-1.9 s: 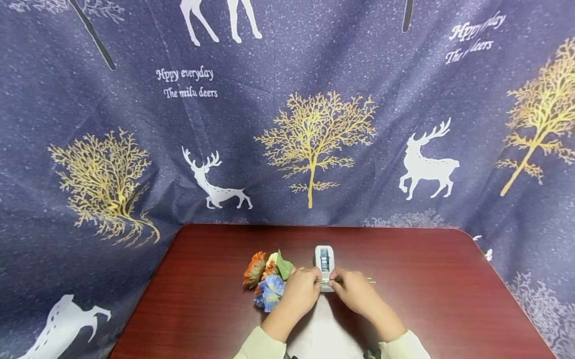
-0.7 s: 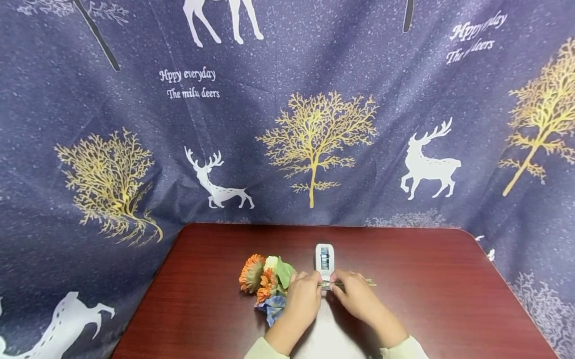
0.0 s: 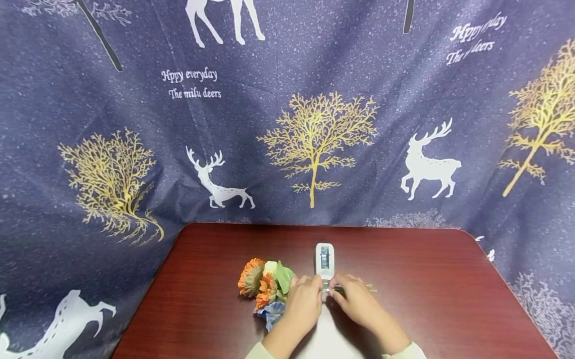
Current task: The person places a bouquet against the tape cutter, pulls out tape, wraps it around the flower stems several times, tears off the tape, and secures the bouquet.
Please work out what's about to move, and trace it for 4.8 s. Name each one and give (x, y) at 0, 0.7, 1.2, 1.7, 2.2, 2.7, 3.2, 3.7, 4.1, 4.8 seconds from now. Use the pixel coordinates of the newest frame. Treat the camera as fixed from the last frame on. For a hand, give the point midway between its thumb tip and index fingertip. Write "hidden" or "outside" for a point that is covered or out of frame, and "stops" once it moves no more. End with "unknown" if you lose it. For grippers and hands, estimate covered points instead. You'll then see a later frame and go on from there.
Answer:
artificial flower bouquet: (272, 286) (271, 287) (271, 285) (271, 284) (270, 283) (270, 284) (270, 284) (271, 280) (272, 276) (271, 272)
left hand: (320, 293) (319, 295) (320, 291) (322, 289) (322, 289) (322, 287) (323, 286) (320, 285) (320, 279) (316, 280)

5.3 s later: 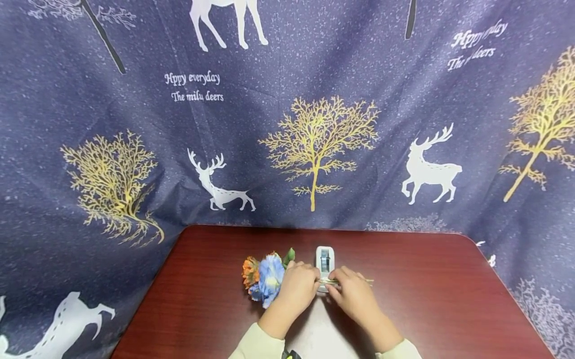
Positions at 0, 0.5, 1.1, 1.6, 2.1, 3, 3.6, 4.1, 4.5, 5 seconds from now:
left hand: (318, 284) (318, 286) (319, 288) (319, 293) (319, 298) (319, 296) (319, 296) (319, 293) stops
right hand: (329, 284) (329, 286) (330, 287) (330, 293) (330, 300) (328, 298) (328, 296) stops

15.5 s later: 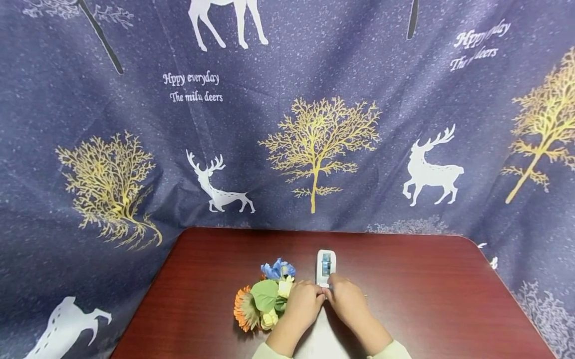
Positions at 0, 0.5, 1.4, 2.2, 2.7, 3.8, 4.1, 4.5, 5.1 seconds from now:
artificial flower bouquet: (270, 295) (270, 295) (271, 295) (266, 291) (265, 269) (279, 219) (280, 217) stops
left hand: (324, 298) (324, 298) (325, 298) (322, 297) (318, 279) (318, 266) (315, 267) stops

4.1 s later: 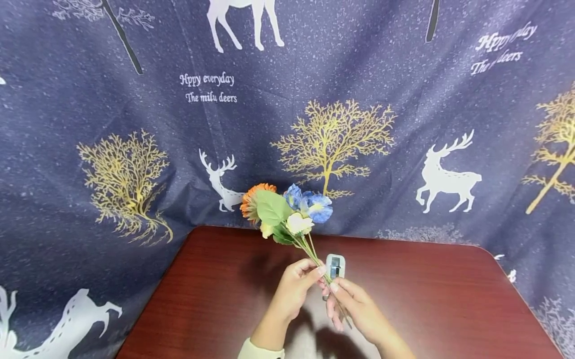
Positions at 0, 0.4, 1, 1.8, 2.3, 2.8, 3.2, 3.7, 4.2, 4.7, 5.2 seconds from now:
artificial flower bouquet: (290, 219) (292, 217) (292, 217) (289, 217) (287, 218) (285, 222) (286, 223) (297, 221) (328, 225) (356, 230) (376, 229)
left hand: (324, 271) (323, 272) (323, 272) (324, 268) (324, 269) (322, 267) (321, 268) (324, 269) (334, 285) (344, 297) (351, 296)
right hand: (328, 295) (329, 296) (330, 292) (328, 294) (325, 293) (322, 294) (319, 295) (320, 286) (337, 270) (343, 275) (354, 267)

